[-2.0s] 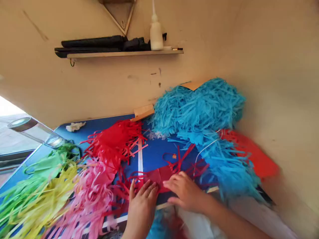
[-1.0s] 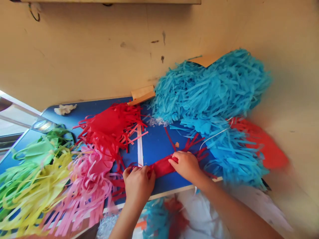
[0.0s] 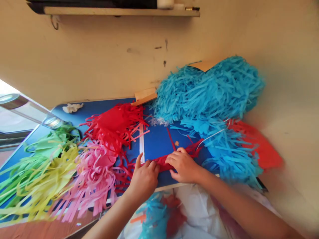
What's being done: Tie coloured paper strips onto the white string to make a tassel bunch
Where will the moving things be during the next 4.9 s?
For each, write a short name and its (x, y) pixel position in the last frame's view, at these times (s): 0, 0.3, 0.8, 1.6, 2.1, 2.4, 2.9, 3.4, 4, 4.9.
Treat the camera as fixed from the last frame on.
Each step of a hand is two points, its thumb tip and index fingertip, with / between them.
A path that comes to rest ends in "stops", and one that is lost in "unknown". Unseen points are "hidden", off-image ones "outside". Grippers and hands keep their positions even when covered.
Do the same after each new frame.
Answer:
red fringed paper strip: (162, 163) (159, 162) (161, 160) (162, 158) (157, 157) (159, 156) (161, 161) (161, 163) (163, 163) (163, 161)
left hand: (155, 172)/(159, 170) (152, 170)/(157, 164) (150, 161)/(149, 167) (156, 164)/(158, 162) (153, 158)/(155, 159) (148, 160)/(153, 163) (157, 161)/(161, 160) (148, 166)/(151, 167) (149, 166)/(150, 167) (151, 164)/(159, 165)
right hand: (171, 171)/(168, 166) (167, 166)/(166, 164) (172, 153)/(174, 157) (168, 158)/(170, 159) (162, 159)/(164, 156) (168, 155)/(169, 154) (163, 161)/(166, 160) (172, 159)/(174, 161) (175, 160)/(178, 160) (171, 162)/(172, 161)

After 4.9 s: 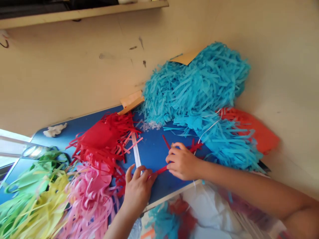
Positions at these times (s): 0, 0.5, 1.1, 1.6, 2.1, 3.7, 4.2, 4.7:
red fringed paper strip: (161, 171) (159, 168) (160, 172) (161, 169) (159, 172) (169, 238) hidden hidden
left hand: (149, 176)/(158, 175) (153, 170)/(157, 172) (148, 179)/(149, 181) (148, 174)/(147, 178) (154, 176)/(160, 173) outside/(170, 236) unknown
right hand: (169, 169)/(171, 168) (162, 168)/(164, 165) (170, 166)/(172, 166) (172, 163)/(174, 163) (164, 169)/(166, 170) outside/(169, 224) (138, 143)/(137, 142) (160, 137)/(157, 137)

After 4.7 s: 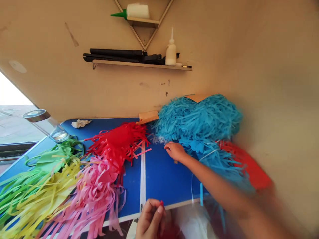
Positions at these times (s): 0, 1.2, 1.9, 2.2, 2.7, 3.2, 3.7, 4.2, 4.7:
red fringed paper strip: hidden outside (179, 234) (179, 236) (178, 235) (183, 236) outside outside outside
white string: (202, 159) (202, 159) (202, 159) (202, 159) (202, 159) (202, 159) (199, 185) (213, 210) (226, 199)
right hand: (168, 150)/(165, 150) (187, 217)/(187, 218) (189, 221)/(188, 219) (189, 224)/(189, 224) (191, 217)/(187, 221) (190, 222)/(187, 228) (198, 215)/(195, 223) (249, 190)/(243, 195) (270, 195)/(261, 194)

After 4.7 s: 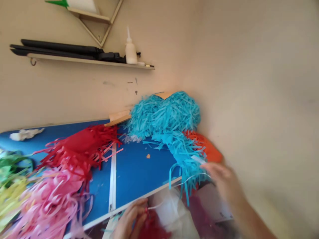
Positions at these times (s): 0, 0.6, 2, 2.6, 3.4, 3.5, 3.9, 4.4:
red fringed paper strip: (152, 226) outside (139, 229) stops
white string: (187, 179) (149, 214) (159, 206) stops
pile of red fringed paper: (82, 146) (82, 146) (82, 146) (87, 142) (116, 133) stops
left hand: (147, 212)/(147, 213) (134, 215)/(133, 216) unknown
right hand: (205, 166)/(202, 167) (151, 213)/(152, 227) (175, 133)/(176, 132) (81, 153)/(83, 152) (85, 186)/(80, 180) (89, 180)/(83, 175) (92, 167)/(92, 167) (89, 168)/(90, 167)

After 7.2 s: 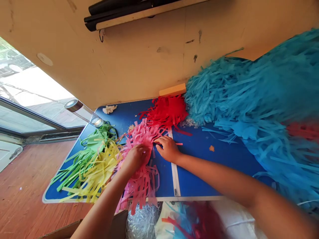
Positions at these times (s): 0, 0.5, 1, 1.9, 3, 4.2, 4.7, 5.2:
pink fringed paper strip: hidden hidden (145, 148) (144, 148) (117, 140) (195, 167) (204, 166) (203, 167)
left hand: (146, 152)/(150, 152) (147, 153)/(146, 155) (143, 159)/(145, 157) (146, 156)/(144, 154) (88, 124)/(83, 127) (174, 186)/(194, 184) (197, 186)/(206, 178) (190, 178)/(193, 176)
right hand: (156, 145)/(153, 143) (155, 146)/(153, 146) (155, 149)/(153, 149) (154, 161)/(149, 156) (148, 169)/(144, 161) (209, 155)/(206, 141) (214, 186)/(208, 170) (216, 173)/(215, 176)

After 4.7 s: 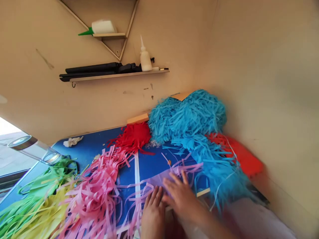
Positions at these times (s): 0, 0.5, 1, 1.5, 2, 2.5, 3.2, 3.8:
left hand: (159, 204)/(166, 193) (151, 196)/(154, 193) (151, 193)/(151, 181) (152, 186)/(154, 189) (154, 182)/(154, 190) (154, 182)/(159, 180) (154, 184)/(161, 184) (153, 180)/(154, 186)
right hand: (167, 195)/(163, 183) (171, 184)/(171, 188) (167, 178)/(168, 182) (169, 174)/(171, 181) (168, 173)/(172, 177) (168, 173)/(173, 176) (174, 181)/(168, 175) (169, 176)/(174, 179)

